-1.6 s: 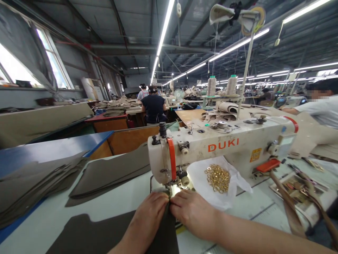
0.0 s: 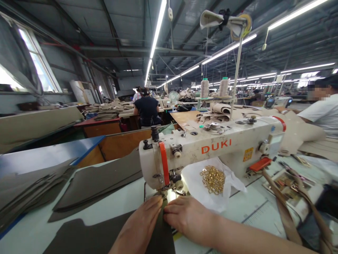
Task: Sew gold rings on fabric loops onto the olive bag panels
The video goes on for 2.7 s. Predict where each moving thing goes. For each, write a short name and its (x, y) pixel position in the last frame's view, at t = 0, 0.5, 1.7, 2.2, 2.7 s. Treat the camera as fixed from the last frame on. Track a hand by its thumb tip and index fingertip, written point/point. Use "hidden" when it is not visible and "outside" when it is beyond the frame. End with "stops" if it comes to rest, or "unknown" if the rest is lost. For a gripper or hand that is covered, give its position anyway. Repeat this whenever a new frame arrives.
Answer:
olive bag panel with gold ring loop: (105, 236) (118, 219) outside outside (100, 128)
left hand: (154, 210)/(164, 204) (154, 211)/(163, 204) (143, 237)/(156, 223) unknown
right hand: (166, 225)/(170, 226) (166, 220)/(170, 220) (156, 248)/(161, 248) (159, 250)/(154, 249) (163, 234)/(151, 230)

